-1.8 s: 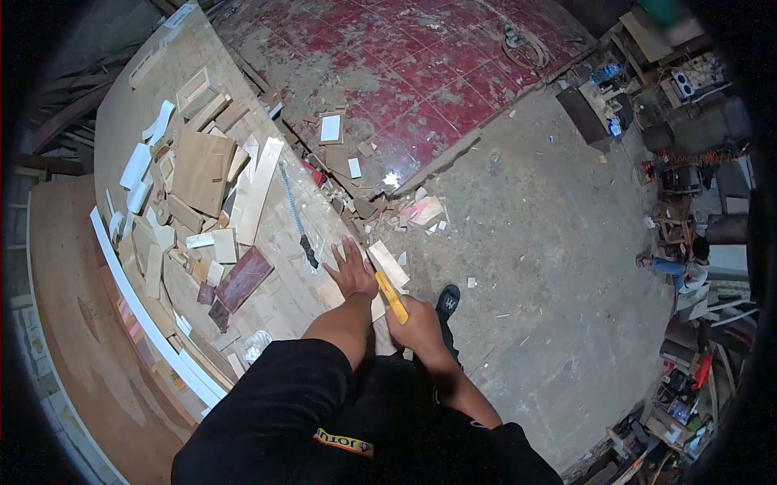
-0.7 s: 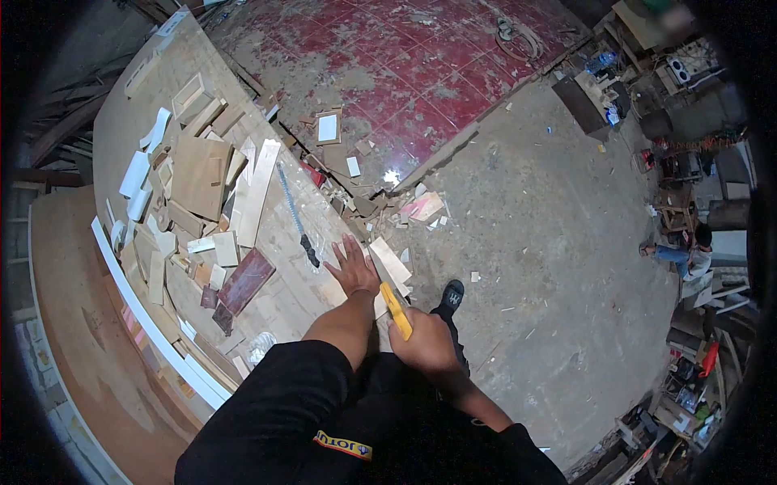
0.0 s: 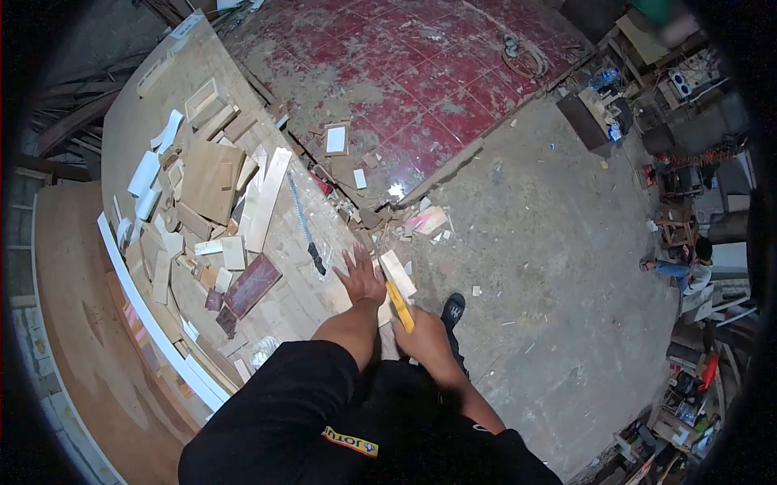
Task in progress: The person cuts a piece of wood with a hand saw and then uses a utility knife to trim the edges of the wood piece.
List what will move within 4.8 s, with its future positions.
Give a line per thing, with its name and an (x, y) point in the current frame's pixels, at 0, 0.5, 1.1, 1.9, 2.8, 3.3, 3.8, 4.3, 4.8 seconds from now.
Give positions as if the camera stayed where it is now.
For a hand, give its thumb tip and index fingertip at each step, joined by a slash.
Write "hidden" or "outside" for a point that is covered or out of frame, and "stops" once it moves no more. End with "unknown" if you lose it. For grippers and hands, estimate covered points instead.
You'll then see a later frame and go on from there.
right hand: (395, 320)/(406, 317) (390, 330)/(403, 321) (406, 340)/(417, 336) (391, 316)/(402, 315) (396, 322)/(407, 318) (393, 316)/(403, 312) (400, 322)/(411, 320) (392, 313)/(403, 311) (394, 315)/(404, 311)

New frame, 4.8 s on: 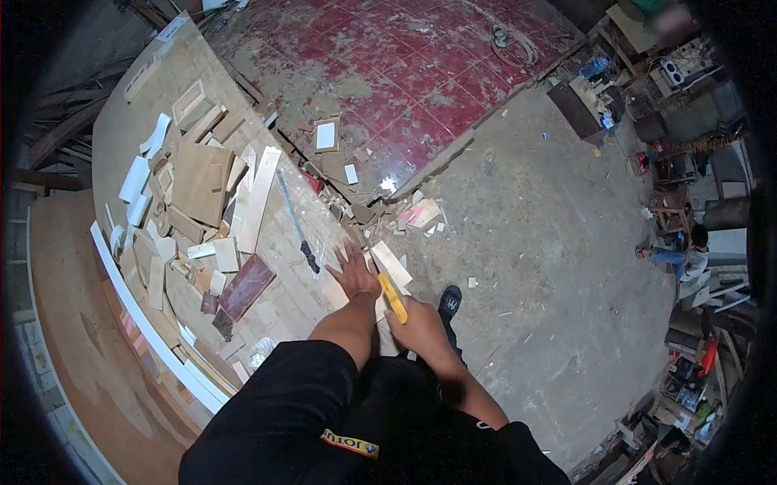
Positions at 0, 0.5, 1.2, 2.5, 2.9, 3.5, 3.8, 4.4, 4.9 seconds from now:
hand saw with yellow handle: (387, 289) (396, 291) (399, 296) (401, 301) (397, 300) (395, 294) stops
right hand: (389, 312)/(399, 308) (399, 313)/(409, 309) (401, 321)/(412, 321) (405, 325)/(413, 321) (400, 322)/(410, 318) (397, 313)/(408, 312) stops

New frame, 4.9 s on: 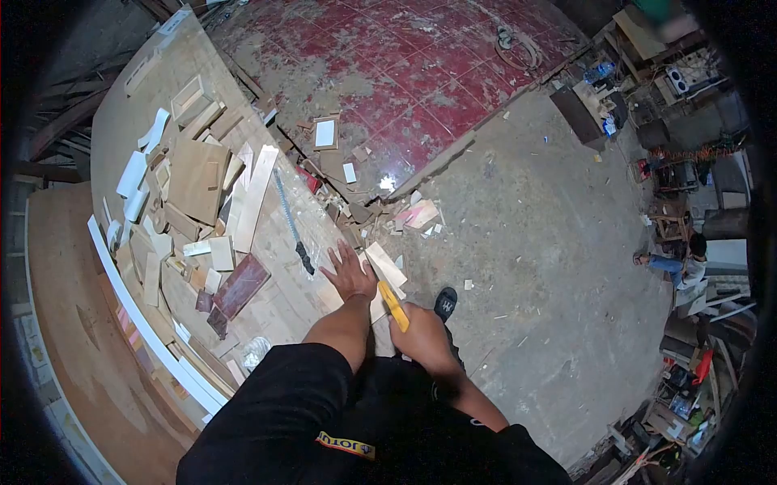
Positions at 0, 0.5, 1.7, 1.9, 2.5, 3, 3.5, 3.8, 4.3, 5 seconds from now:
hand saw with yellow handle: (387, 297) (382, 292) (388, 298) (402, 314) (420, 359) (417, 352) (421, 356) stops
pale wooden board: hidden hidden (362, 285) (373, 297) (385, 332) stops
right hand: (391, 318)/(401, 316) (388, 314)/(396, 311) (391, 319)/(403, 317) (401, 335)/(412, 330) (418, 380)/(428, 375) (418, 375)/(426, 367) (424, 374)/(433, 372) (429, 385)/(437, 382) stops

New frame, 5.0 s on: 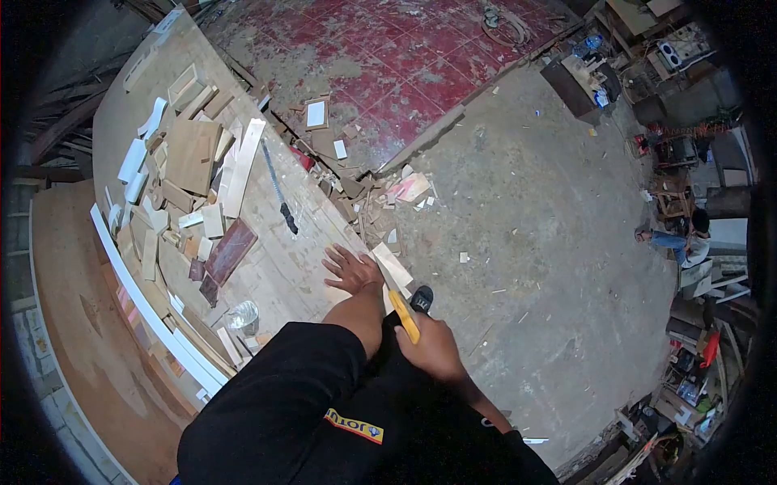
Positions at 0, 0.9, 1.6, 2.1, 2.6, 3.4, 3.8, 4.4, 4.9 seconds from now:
right hand: (399, 329)/(410, 327) (398, 332)/(412, 329) (394, 314)/(406, 312) (401, 325)/(412, 322) (402, 330)/(415, 328) (403, 334)/(414, 328) (405, 335)/(416, 332) (404, 326)/(417, 324) (399, 331)/(412, 326)

